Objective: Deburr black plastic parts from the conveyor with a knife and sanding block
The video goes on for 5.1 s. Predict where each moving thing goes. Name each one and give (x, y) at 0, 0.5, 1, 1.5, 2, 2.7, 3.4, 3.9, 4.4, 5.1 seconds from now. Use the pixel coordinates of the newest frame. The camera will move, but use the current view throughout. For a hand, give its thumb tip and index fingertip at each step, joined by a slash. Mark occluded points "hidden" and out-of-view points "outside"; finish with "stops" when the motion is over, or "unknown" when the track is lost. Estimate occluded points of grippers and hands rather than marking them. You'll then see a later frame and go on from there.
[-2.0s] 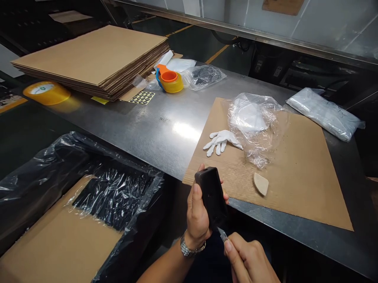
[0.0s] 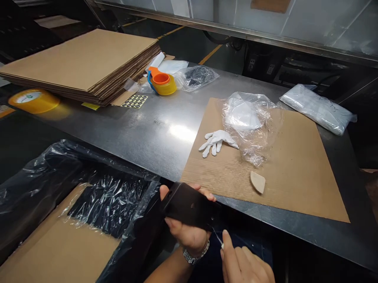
black rectangular plastic part: (189, 208) (193, 203) (206, 200) (210, 199) (210, 202) (211, 204) (212, 204) (215, 203) (217, 203) (221, 203)
cream-handled utility knife: (222, 244) (223, 239) (238, 246) (230, 271) (241, 237) (242, 239) (243, 238) (242, 237) (242, 236) (241, 231)
left hand: (167, 211)/(165, 184) (172, 208)/(168, 182) (188, 187)/(192, 171) (197, 184)/(205, 176) (196, 184)/(202, 170) (195, 187)/(199, 170) (197, 187)/(201, 171) (205, 183)/(208, 170) (208, 183)/(210, 171) (213, 190)/(216, 173)
right hand: (226, 244)/(224, 233) (237, 242)/(226, 229) (232, 246)/(225, 230) (227, 239)/(222, 242) (243, 241)/(237, 235) (244, 243)/(240, 226) (245, 243)/(240, 225) (245, 241)/(249, 253) (246, 240)/(250, 253) (242, 235)/(246, 246)

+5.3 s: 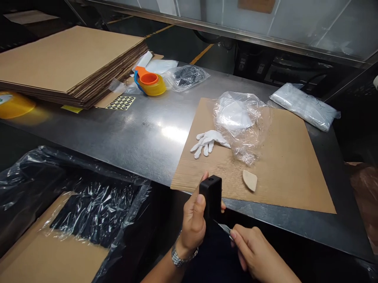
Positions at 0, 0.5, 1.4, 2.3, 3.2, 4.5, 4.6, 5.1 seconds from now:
black rectangular plastic part: (211, 203) (208, 201) (210, 202) (219, 210) (223, 221) (233, 236) (232, 240) (231, 237)
cream-handled utility knife: (232, 234) (265, 219) (281, 189) stops
left hand: (202, 194)/(208, 174) (197, 180)/(206, 170) (197, 183)/(204, 172) (207, 191)/(212, 176) (220, 190)/(239, 200) (231, 201)/(249, 220) (233, 204)/(251, 229) (233, 204)/(249, 233)
right hand: (231, 229)/(233, 251) (259, 205)/(250, 210) (230, 258)/(224, 264) (229, 233)/(226, 236) (247, 204)/(241, 206) (232, 223)/(228, 199) (235, 220)/(229, 203) (250, 196)/(240, 194)

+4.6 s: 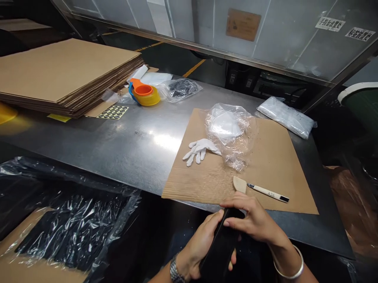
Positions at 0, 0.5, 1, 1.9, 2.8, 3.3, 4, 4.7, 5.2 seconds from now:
black rectangular plastic part: (222, 244) (221, 242) (221, 240) (221, 237) (215, 223) (222, 191) (220, 185) stops
small clear plastic bag: hidden hidden hidden hidden hidden hidden (225, 128) (228, 155) (226, 161)
left hand: (223, 208)/(239, 232) (223, 209)/(238, 236) (219, 208)/(231, 220) (215, 209)/(222, 206) (208, 196)/(228, 210) (224, 174)/(220, 167) (208, 161)/(208, 155) (227, 149)/(223, 159) (215, 152)/(219, 155)
right hand: (224, 223)/(219, 207) (238, 200)/(229, 198) (233, 213)/(226, 203) (228, 211)/(225, 206) (232, 240)/(228, 205) (247, 170)/(243, 162) (225, 132)/(225, 132) (235, 147)/(230, 154) (235, 157)/(245, 170)

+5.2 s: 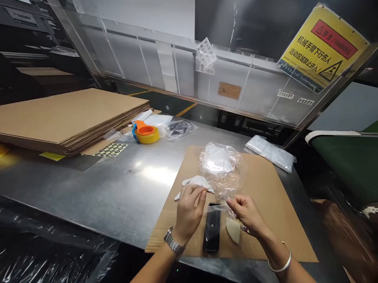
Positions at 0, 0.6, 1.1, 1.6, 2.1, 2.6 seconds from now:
black rectangular plastic part: (212, 228) (212, 228) (212, 228) (212, 228) (213, 227) (201, 261)
small clear plastic bag: (217, 203) (216, 216) (213, 216) (208, 214) (193, 204) (195, 209)
left hand: (208, 195)/(211, 196) (215, 216)/(214, 221) (209, 216)/(205, 228) (195, 215)/(198, 202) (183, 215)/(189, 208) (187, 220)/(191, 217)
right hand: (226, 199)/(236, 212) (213, 219)/(216, 225) (217, 213)/(221, 218) (216, 211)/(212, 214) (212, 229)/(214, 230) (209, 265)/(206, 277)

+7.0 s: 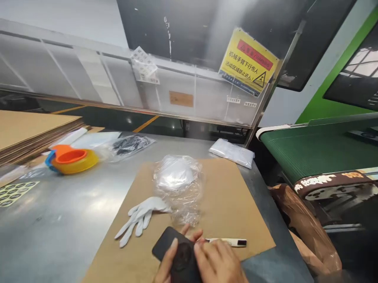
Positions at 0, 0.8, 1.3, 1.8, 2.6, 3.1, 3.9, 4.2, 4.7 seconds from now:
black rectangular plastic part: (178, 255) outside outside outside outside outside outside outside outside
beige wedge-shaped sanding block: hidden outside outside outside hidden hidden (188, 242) stops
left hand: (181, 239)/(185, 226) outside outside/(148, 271) (122, 282)/(154, 260) (130, 282)/(162, 260) (127, 281)/(142, 275) outside outside outside
right hand: (200, 268)/(197, 245) outside outside outside/(166, 280) outside unknown

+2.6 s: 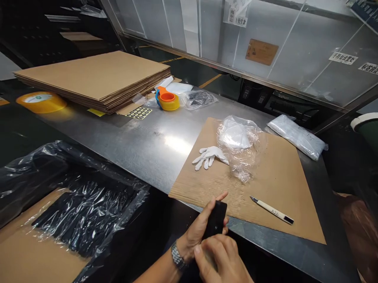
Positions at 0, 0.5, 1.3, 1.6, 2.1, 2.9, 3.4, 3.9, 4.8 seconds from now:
black rectangular plastic part: (215, 224) (210, 225) (218, 234) (220, 240) (221, 237) (202, 207) (197, 207) stops
cream-handled utility knife: (272, 210) (272, 210) (272, 210) (272, 210) (272, 210) (252, 225) (210, 260) (209, 262) (206, 262)
left hand: (212, 194)/(226, 193) (206, 192)/(217, 194) (225, 231)/(231, 213) (225, 237)/(232, 219) (227, 234)/(231, 219) (192, 188)/(203, 181) (187, 188)/(192, 178) (186, 188)/(192, 178) (183, 191)/(188, 179)

